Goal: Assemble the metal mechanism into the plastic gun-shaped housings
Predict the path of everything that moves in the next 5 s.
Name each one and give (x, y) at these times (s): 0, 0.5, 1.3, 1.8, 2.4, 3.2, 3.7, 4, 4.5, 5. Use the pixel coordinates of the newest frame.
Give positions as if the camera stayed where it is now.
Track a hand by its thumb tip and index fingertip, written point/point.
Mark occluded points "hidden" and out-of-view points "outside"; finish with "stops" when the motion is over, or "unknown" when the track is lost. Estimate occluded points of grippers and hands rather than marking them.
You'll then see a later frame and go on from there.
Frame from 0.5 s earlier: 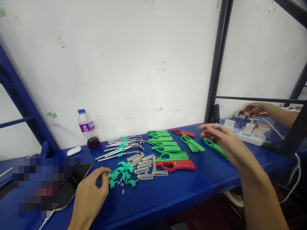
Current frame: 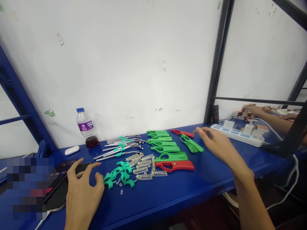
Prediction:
small red-handled screwdriver: (208, 139) (204, 138) (205, 141) (205, 140) (204, 140) (203, 141) (204, 148) (202, 148) hidden hidden
left hand: (96, 170)/(100, 166) (101, 173)/(105, 169) (106, 172)/(109, 167) (106, 173)/(109, 168) (115, 151)/(114, 151) (119, 155)/(117, 152) stops
right hand: (197, 129)/(195, 133) (192, 136)/(191, 141) (194, 139)/(195, 145) (194, 138)/(195, 144) (194, 138)/(194, 143) (192, 139)/(192, 146) (194, 149)/(190, 152) (193, 148)/(192, 153) (194, 169)/(190, 160) (191, 174)/(185, 161)

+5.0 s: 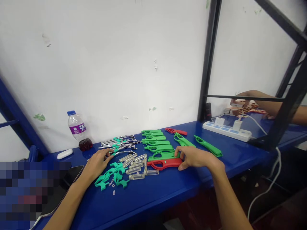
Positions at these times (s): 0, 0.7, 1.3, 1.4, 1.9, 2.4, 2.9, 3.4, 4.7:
red housing cover half with sticker: (166, 163) (167, 164) (156, 186) (153, 189) (169, 168) (178, 164) (182, 161) stops
red housing hollow base half: (166, 165) (168, 166) (155, 188) (153, 192) (149, 196) stops
metal tube mechanism with teal collar and wires: (113, 154) (113, 154) (113, 154) (113, 154) (111, 152) (110, 149) (106, 144) stops
left hand: (114, 155)/(112, 152) (113, 156)/(113, 153) (113, 156)/(112, 154) (113, 157)/(112, 154) (112, 155)/(110, 151) (109, 152)/(108, 148) (105, 147)/(106, 141) (105, 146)/(106, 140) (108, 146)/(113, 137)
right hand: (182, 171)/(177, 159) (179, 169)/(178, 163) (166, 193)/(169, 188) (165, 197)/(166, 187) (178, 176)/(177, 169) (184, 163)/(185, 158) (178, 151)/(177, 152) (168, 152)/(167, 154) (141, 160)/(142, 164)

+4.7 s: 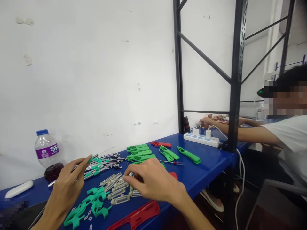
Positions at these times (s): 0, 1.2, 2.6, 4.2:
metal tube mechanism with teal collar and wires: (86, 162) outside outside outside
left hand: (89, 168)/(95, 156) outside/(101, 216) outside/(96, 217) outside
right hand: (126, 177)/(127, 181) (144, 220)/(140, 215) (144, 217)/(141, 213) unknown

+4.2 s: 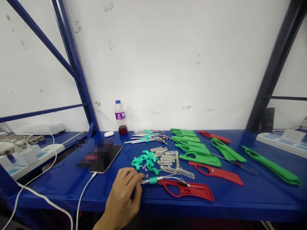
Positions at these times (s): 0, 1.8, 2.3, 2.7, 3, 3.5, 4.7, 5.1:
left hand: (137, 179)/(146, 176) (138, 179)/(146, 178) (138, 179)/(146, 178) (137, 180)/(146, 178) (138, 179)/(146, 176) (139, 179)/(147, 176) (154, 183)/(158, 174) (153, 184)/(158, 173)

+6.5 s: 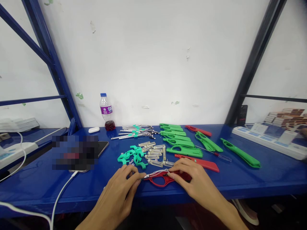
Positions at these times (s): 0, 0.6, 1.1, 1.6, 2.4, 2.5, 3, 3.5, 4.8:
teal plastic trigger: hidden hidden hidden hidden hidden hidden (141, 165) (144, 161) (162, 178)
left hand: (138, 180)/(147, 176) (139, 181)/(147, 176) (138, 177)/(143, 176) (137, 177)/(144, 176) (139, 174)/(143, 179) (139, 175)/(144, 177) (136, 165)/(143, 161) (141, 160)/(146, 158) (155, 177)/(153, 182)

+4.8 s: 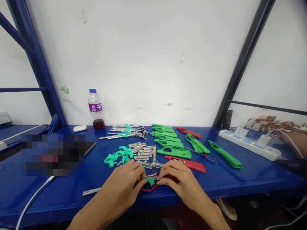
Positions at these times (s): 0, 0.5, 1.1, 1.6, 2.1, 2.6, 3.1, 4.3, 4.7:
metal tube mechanism with teal collar and wires: (126, 185) (126, 182) (126, 181) (127, 180) (127, 178) stops
left hand: (144, 180)/(141, 185) (144, 175)/(145, 182) (141, 173)/(147, 180) (141, 175)/(148, 180) (139, 174)/(147, 178) (137, 174)/(149, 177) (136, 174)/(148, 178) (149, 181)/(151, 181) (147, 181)/(150, 180)

